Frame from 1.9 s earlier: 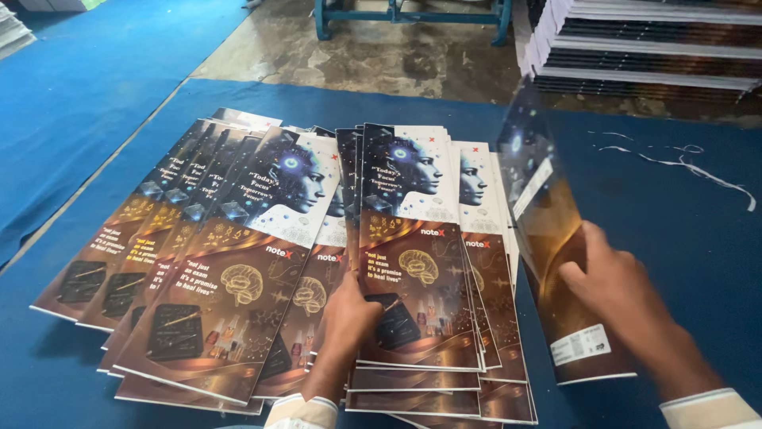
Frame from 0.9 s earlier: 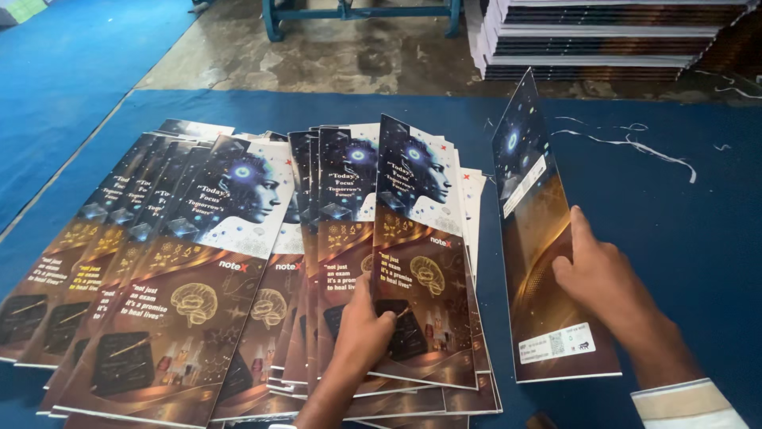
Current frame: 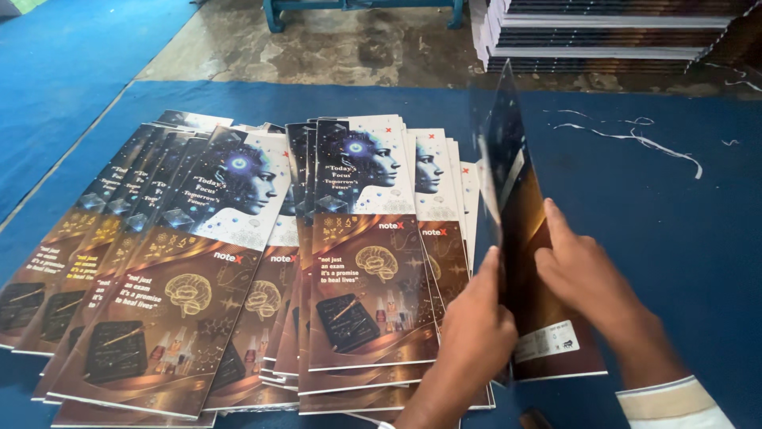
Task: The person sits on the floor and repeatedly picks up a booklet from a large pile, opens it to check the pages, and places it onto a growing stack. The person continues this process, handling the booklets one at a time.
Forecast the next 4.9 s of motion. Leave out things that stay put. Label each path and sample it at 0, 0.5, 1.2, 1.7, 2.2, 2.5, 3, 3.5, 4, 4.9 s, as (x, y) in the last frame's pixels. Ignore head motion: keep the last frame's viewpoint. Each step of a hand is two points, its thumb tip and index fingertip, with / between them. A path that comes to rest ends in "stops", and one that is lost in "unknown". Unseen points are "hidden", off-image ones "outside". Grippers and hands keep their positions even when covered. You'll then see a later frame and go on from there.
bunch of glossy brown and blue booklets: (532, 232) (534, 235) (515, 248) (515, 247) (517, 244) (517, 240) (521, 241) (518, 240) (517, 236) (510, 239)
brown and blue noteX booklet: (492, 238) (513, 238) hidden hidden hidden hidden hidden hidden hidden hidden
brown and blue noteX booklet: (367, 236) (367, 236) (363, 242) (368, 242) (377, 247) (396, 241) (451, 246) (498, 243) (514, 239) hidden
left hand: (498, 306)/(488, 243) (567, 325)/(533, 245) (348, 300)/(309, 284) (341, 297)/(312, 278) (357, 306)/(309, 278) (363, 290)/(341, 265) (430, 279)/(414, 238) (496, 277)/(477, 229) (531, 294)/(515, 235) (333, 284)/(306, 275)
right hand: (545, 251)/(556, 200) (535, 231)/(537, 233) (535, 235)/(538, 240) (536, 233)/(543, 244) (537, 232)/(542, 240) (537, 232)/(543, 242) (534, 231)/(538, 233) (520, 228)/(534, 201) (521, 223)/(516, 232) (525, 224)/(532, 242)

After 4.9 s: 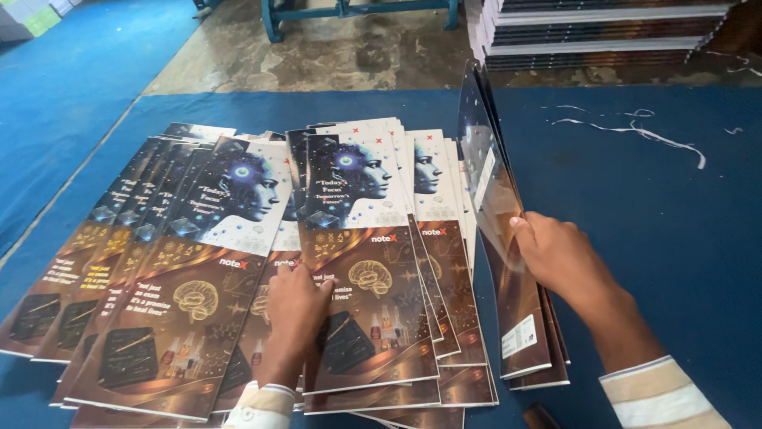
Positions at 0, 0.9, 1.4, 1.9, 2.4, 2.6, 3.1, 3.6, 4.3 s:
brown and blue noteX booklet: (363, 250) (400, 248) (438, 247) (477, 237) (485, 235) hidden hidden hidden hidden
left hand: (334, 283)/(308, 275) (358, 267)/(350, 246) (413, 268)/(404, 238) (481, 253)/(479, 231) (489, 260)/(499, 242) (482, 286)/(482, 271) (344, 283)/(328, 274) (346, 293)/(321, 277) (342, 289)/(300, 260)
right hand: (519, 217)/(527, 235) (516, 216)/(524, 237) (507, 220)/(512, 233) (499, 221)/(501, 234) (492, 223)/(499, 228) (497, 223)/(507, 213) (504, 224)/(513, 224) stops

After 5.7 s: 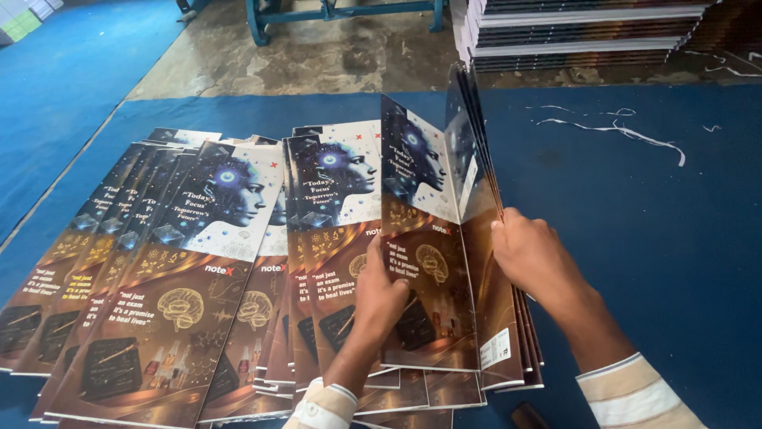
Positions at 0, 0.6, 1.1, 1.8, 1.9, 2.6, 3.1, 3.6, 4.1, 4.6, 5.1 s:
brown and blue noteX booklet: (426, 236) (456, 236) (476, 233) (485, 231) (484, 231) hidden hidden hidden hidden hidden hidden
brown and blue noteX booklet: (345, 244) (345, 244) (345, 244) (345, 244) (345, 244) (345, 244) (345, 244) (363, 243) (359, 242) (358, 243) (387, 248)
left hand: (399, 280)/(380, 231) (447, 267)/(438, 209) (478, 273)/(476, 207) (496, 254)/(487, 216) (494, 253)/(490, 219) (460, 262)/(463, 246) (366, 270)/(354, 250) (346, 292)/(315, 262) (336, 293)/(296, 256) (334, 292)/(301, 270) (352, 282)/(333, 246)

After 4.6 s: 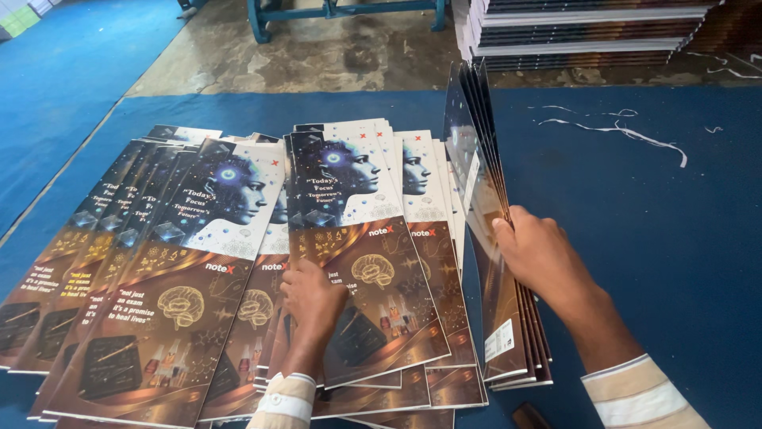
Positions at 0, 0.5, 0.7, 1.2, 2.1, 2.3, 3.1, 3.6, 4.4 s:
brown and blue noteX booklet: (363, 240) (392, 244) (407, 241) (428, 239) (454, 238) (463, 235) (483, 231) (486, 237) hidden
left hand: (335, 289)/(303, 267) (354, 279)/(335, 243) (367, 275)/(355, 239) (393, 272)/(375, 235) (436, 265)/(435, 238) (455, 270)/(451, 238) (488, 284)/(478, 254) (492, 282)/(482, 249) (372, 261)/(365, 246)
right hand: (500, 220)/(508, 229) (500, 219)/(507, 224) (500, 218)/(507, 224) (500, 219)/(510, 225) (492, 217)/(504, 223) (489, 217)/(502, 227) (474, 229)/(501, 221) (488, 245)/(509, 237) (497, 241)/(508, 235)

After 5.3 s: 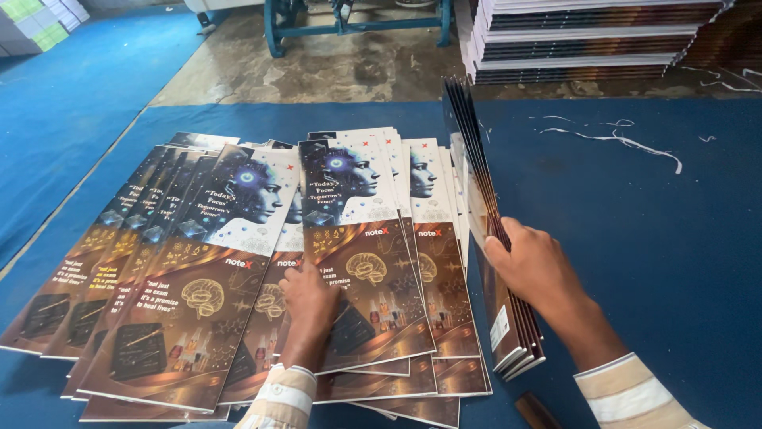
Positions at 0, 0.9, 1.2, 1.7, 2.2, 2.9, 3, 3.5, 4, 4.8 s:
bunch of glossy brown and blue booklets: (491, 232) (499, 229) (502, 229) (516, 230) stops
brown and blue noteX booklet: (358, 244) (357, 247) (365, 247) (397, 248) (425, 245) (460, 243) (466, 243) (488, 237) (497, 234) (503, 232)
left hand: (334, 288)/(309, 264) (333, 292)/(305, 277) (338, 290)/(308, 270) (373, 287)/(347, 262) (398, 282)/(379, 252) (433, 275)/(423, 231) (443, 276)/(435, 228) (483, 265)/(477, 220) (505, 264)/(487, 218) (504, 271)/(525, 250)
right hand: (492, 237)/(506, 221) (506, 240)/(523, 239) (508, 238)/(527, 236) (539, 234)/(547, 233) (534, 236)/(545, 233) (526, 238)/(544, 206) (524, 238)/(543, 206) (520, 240)/(537, 208) (513, 224)/(528, 209) (515, 231)/(531, 210)

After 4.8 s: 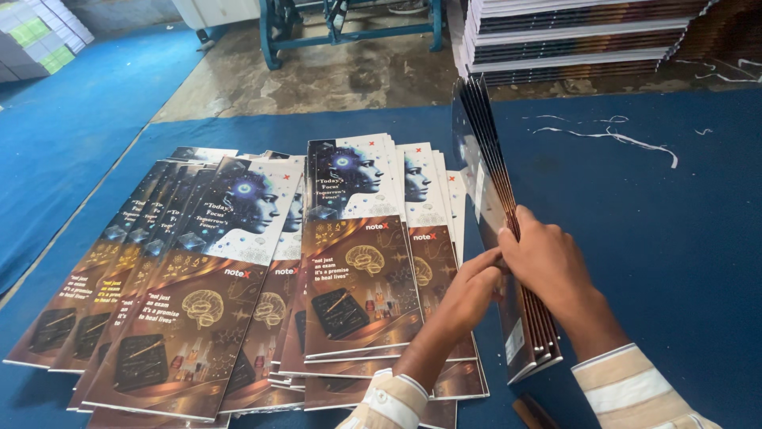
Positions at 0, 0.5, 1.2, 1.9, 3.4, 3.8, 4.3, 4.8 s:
brown and blue noteX booklet: (358, 238) (358, 238) (356, 237) (357, 241) (430, 246) (448, 244) (471, 237) (483, 233)
left hand: (495, 271)/(516, 249) (467, 287)/(465, 259) (341, 305)/(306, 287) (341, 306)/(302, 286) (405, 298)/(392, 279) (432, 281)/(426, 251) (477, 264)/(469, 233) (499, 268)/(492, 235)

